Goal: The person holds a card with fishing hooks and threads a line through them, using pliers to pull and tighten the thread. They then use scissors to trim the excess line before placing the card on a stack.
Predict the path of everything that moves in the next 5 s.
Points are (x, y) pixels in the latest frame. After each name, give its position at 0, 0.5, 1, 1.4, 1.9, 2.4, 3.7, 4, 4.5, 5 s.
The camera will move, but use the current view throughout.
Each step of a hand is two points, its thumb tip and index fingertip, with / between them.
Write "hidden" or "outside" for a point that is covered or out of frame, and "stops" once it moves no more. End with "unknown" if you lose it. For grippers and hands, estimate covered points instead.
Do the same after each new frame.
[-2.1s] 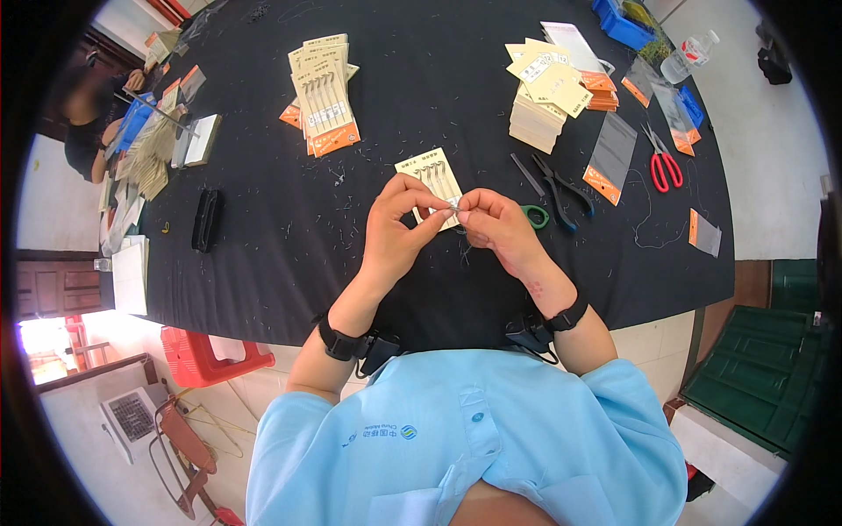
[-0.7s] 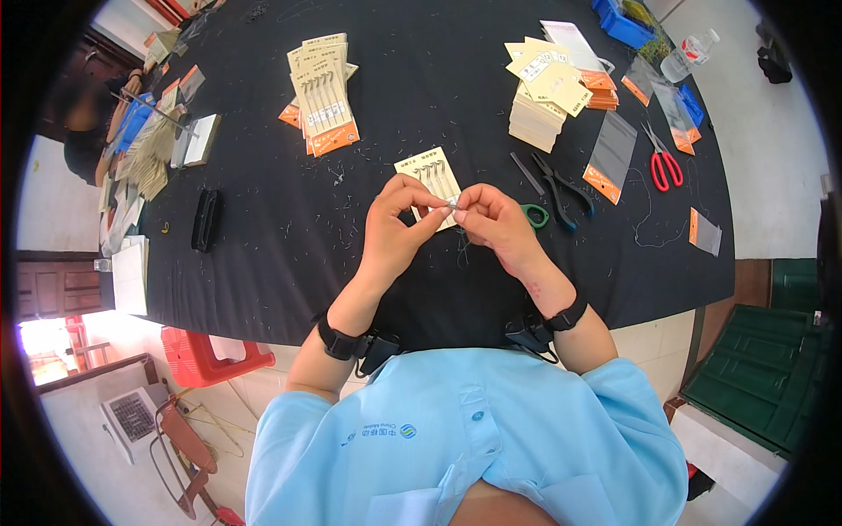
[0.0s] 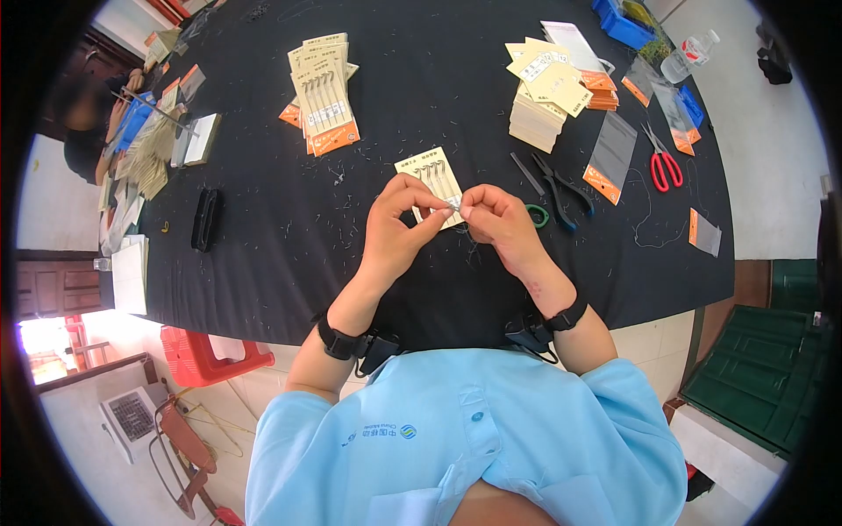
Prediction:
right hand: (464, 211)/(463, 210) (464, 212)/(462, 210) (465, 210)/(462, 210) (465, 212)/(463, 213) (464, 213)/(463, 212) (463, 213)/(461, 212) (464, 208)/(457, 217) (468, 206)/(464, 214) (459, 209)/(455, 221) (453, 215)/(447, 214)

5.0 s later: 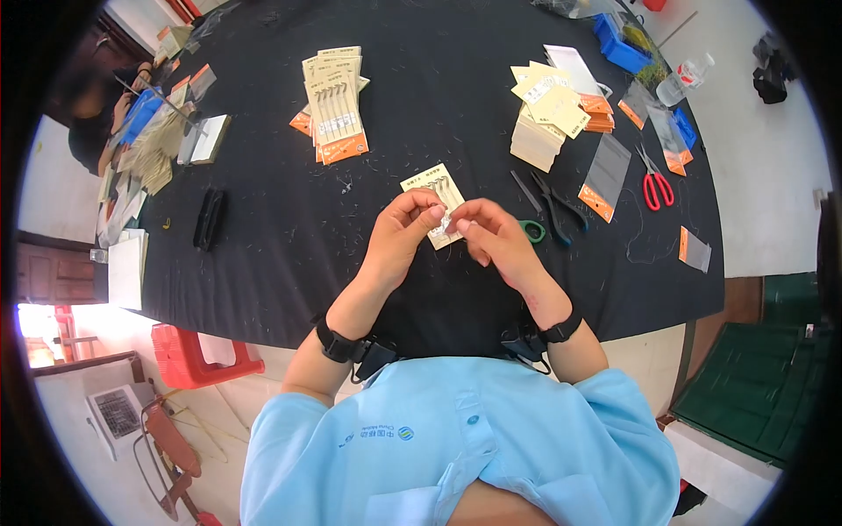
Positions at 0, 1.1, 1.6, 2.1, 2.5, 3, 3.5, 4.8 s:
fishing hook with thin line: (446, 216) (442, 221) (457, 217) (453, 216) (448, 213) (430, 202) (427, 213) (431, 219)
dark-handled needle-nose pliers: (555, 205) (555, 205) (555, 205) (555, 205) (555, 205) (555, 205) (555, 205) (522, 234)
left hand: (440, 211)/(439, 209) (445, 236)/(445, 223) (449, 227)/(455, 223) (441, 217)/(454, 223) (438, 213)/(447, 216) (424, 204)/(433, 207) (424, 213)/(427, 224) (427, 219)/(432, 235)
right hand: (458, 226)/(451, 225) (452, 231)/(451, 221) (464, 217)/(467, 212) (460, 215)/(463, 210) (455, 210)/(458, 204) (490, 184)/(487, 178) (533, 241)/(540, 234) (521, 265)/(541, 251)

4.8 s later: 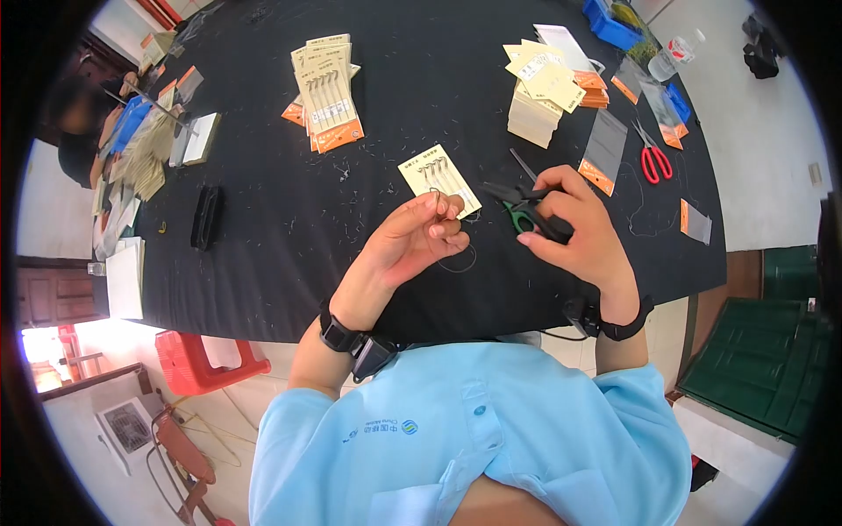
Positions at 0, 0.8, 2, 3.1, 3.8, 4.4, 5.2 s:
dark-handled needle-nose pliers: (529, 206) (499, 208) (494, 214) (502, 209) (497, 208) (494, 207) (563, 182)
right hand: (529, 239)/(548, 224) (514, 232)/(529, 220) (501, 240)/(513, 227) (509, 233)/(525, 223) (506, 231)/(522, 221) (503, 231)/(517, 217) (561, 195)/(570, 187)

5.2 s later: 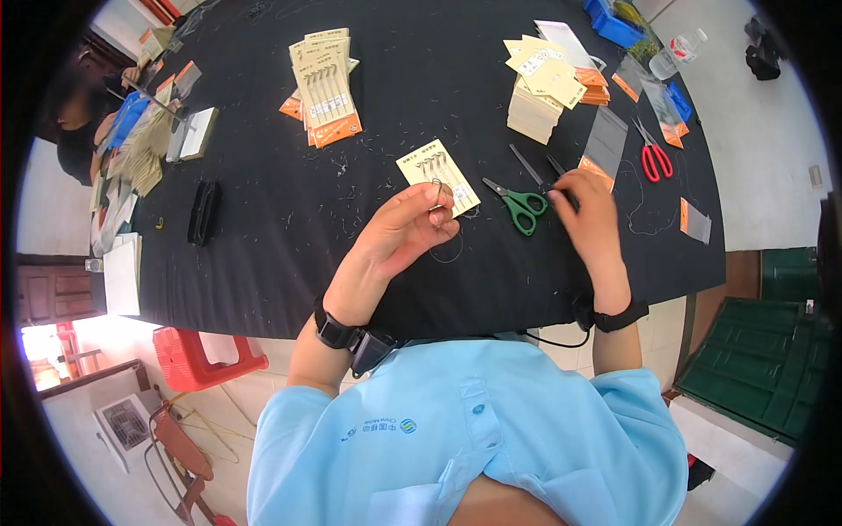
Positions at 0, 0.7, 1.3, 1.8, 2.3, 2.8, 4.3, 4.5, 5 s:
fishing hook with thin line: (438, 188) (439, 194) (434, 197) (438, 201) (436, 202) (437, 202) (450, 202) stops
green-handled scissors: (517, 204) (519, 194) (485, 222) (479, 227) (474, 230) (474, 230) (505, 226) (494, 235) (479, 235)
left hand: (434, 191)/(439, 199) (432, 194)/(440, 209) (429, 198)/(435, 219) (432, 203)/(435, 220) (434, 204)/(439, 222) (432, 200)/(443, 222) (443, 202)/(449, 223) (443, 201)/(452, 215) (443, 198)/(453, 212)
right hand: (561, 191)/(570, 184) (533, 207)/(531, 180) (489, 250)/(479, 207) (490, 254)/(476, 210) (488, 255)/(472, 212) (489, 258)/(470, 215) (499, 245)/(503, 206) (488, 257)/(491, 215) (481, 268)/(480, 221)

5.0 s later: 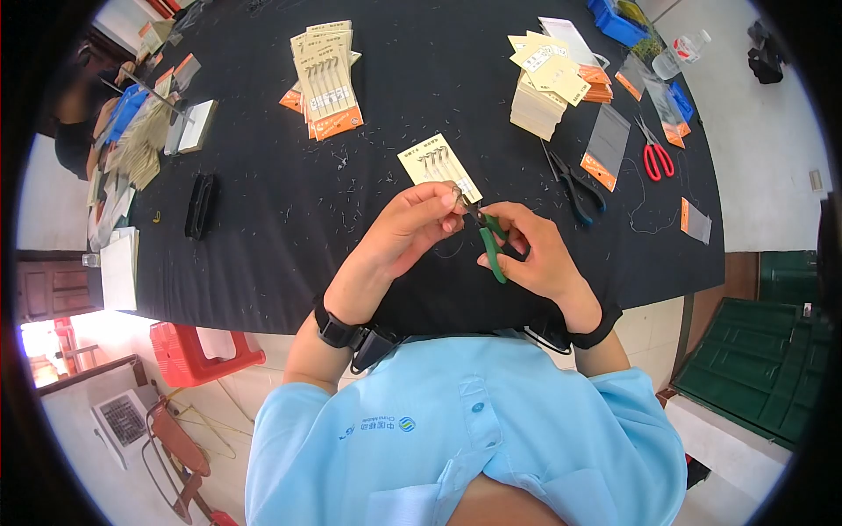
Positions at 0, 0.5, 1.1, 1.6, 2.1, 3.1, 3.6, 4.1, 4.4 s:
fishing hook with thin line: (457, 192) (457, 192) (457, 192) (457, 192) (454, 189) (440, 172) (420, 165) stops
green-handled scissors: (485, 230) (485, 230) (484, 230) (484, 230) (499, 216) (546, 193) stops
left hand: (447, 193)/(457, 206) (448, 195)/(457, 212) (447, 192)/(456, 210) (447, 191)/(456, 209) (444, 187)/(453, 201) (421, 173)/(437, 168) (407, 163)/(433, 168) (402, 160)/(430, 151) (404, 163)/(423, 152)
right hand: (484, 264)/(484, 216) (487, 260)/(483, 216) (484, 257)/(482, 218) (489, 254)/(483, 215) (502, 236)/(500, 198) (480, 199)/(476, 192) (436, 171)/(430, 171) (431, 169)/(427, 179) (434, 169)/(424, 180)

